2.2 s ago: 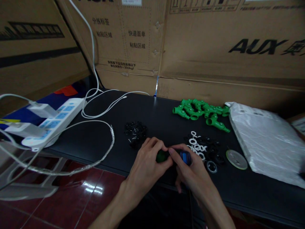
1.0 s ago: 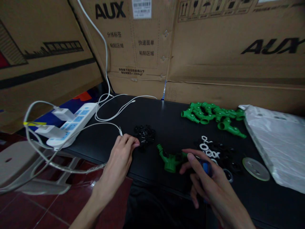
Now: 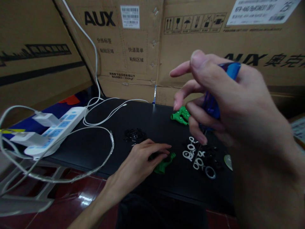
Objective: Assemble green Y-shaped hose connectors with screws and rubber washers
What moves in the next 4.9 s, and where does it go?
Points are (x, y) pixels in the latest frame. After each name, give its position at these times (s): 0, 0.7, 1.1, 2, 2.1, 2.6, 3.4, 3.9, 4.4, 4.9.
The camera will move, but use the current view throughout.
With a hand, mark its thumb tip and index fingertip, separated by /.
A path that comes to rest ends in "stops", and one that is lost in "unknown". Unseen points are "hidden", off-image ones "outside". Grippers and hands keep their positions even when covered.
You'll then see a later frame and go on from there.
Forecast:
green Y-shaped hose connector: (163, 163) (165, 162) (166, 161) (164, 158) (165, 158) (164, 158) (163, 158) stops
blue-handled screwdriver: (211, 109) (202, 111) (200, 112) (191, 101) (189, 100) (184, 100) (183, 100) (185, 101) (178, 99) (181, 99)
left hand: (165, 155)/(173, 147) (166, 155)/(174, 148) (168, 158)/(177, 152) (167, 157)/(170, 153) stops
right hand: (182, 57)/(171, 77) (159, 61)/(156, 83) (158, 67)/(155, 85) unknown

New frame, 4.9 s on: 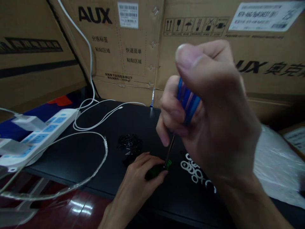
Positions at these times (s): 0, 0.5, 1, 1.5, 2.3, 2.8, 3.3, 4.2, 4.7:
blue-handled screwdriver: (184, 116) hidden hidden hidden (195, 114) (200, 121) (199, 121) hidden hidden

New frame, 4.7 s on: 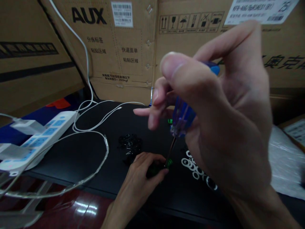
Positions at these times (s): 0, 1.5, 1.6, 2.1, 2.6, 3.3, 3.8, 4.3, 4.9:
blue-handled screwdriver: hidden (175, 118) hidden (176, 119) (191, 123) (205, 118) (198, 126) (191, 128) (195, 126)

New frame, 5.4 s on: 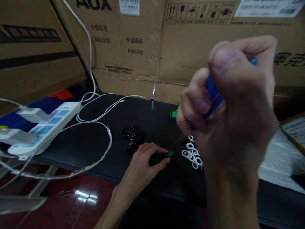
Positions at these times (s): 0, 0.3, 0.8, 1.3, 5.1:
blue-handled screwdriver: (206, 111) (198, 114) hidden (203, 112) (246, 50)

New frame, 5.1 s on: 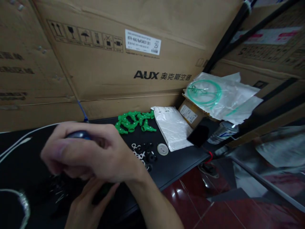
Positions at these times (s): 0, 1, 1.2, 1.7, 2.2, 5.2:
green Y-shaped hose connector: (102, 192) (106, 194) (113, 185) (108, 197) (110, 188) (113, 183)
blue-handled screwdriver: (79, 141) (92, 147) (106, 162) (121, 139) (163, 137) (175, 145)
left hand: (110, 189)/(113, 185) (115, 189)/(115, 184) (120, 185)/(120, 178) (116, 188)/(118, 181) (118, 189)/(118, 176) (130, 153)/(130, 154)
right hand: (93, 112)/(108, 114) (76, 139)/(72, 159) (75, 149)/(87, 173) (95, 118)/(97, 141) (163, 131)/(154, 137) (112, 197)/(116, 176)

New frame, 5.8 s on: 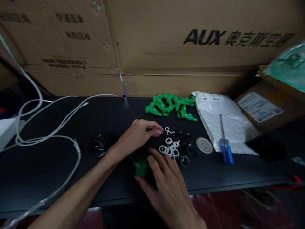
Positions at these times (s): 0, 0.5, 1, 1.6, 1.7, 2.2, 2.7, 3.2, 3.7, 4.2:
green Y-shaped hose connector: (141, 164) (165, 141) (150, 147) (147, 163) (148, 164) (148, 164) (146, 165) (142, 166) (161, 171) (166, 177)
small black rubber O-ring: hidden (152, 108) (143, 127) (146, 151) (147, 153) (150, 156) (147, 162) (137, 169) (143, 163) (146, 171)
left hand: (160, 131)/(164, 131) (153, 108)/(152, 107) (144, 127)/(142, 129) (147, 152)/(150, 150) (146, 154)/(150, 154) (149, 157)/(152, 159) (145, 158)/(150, 164) (137, 166)/(140, 162) (144, 153)/(150, 153) (169, 144)/(168, 145)
right hand: (142, 175)/(145, 157) (167, 151)/(172, 136) (145, 162)/(155, 142) (146, 155)/(140, 161) (148, 155)/(141, 164) (152, 157)/(137, 159) unknown

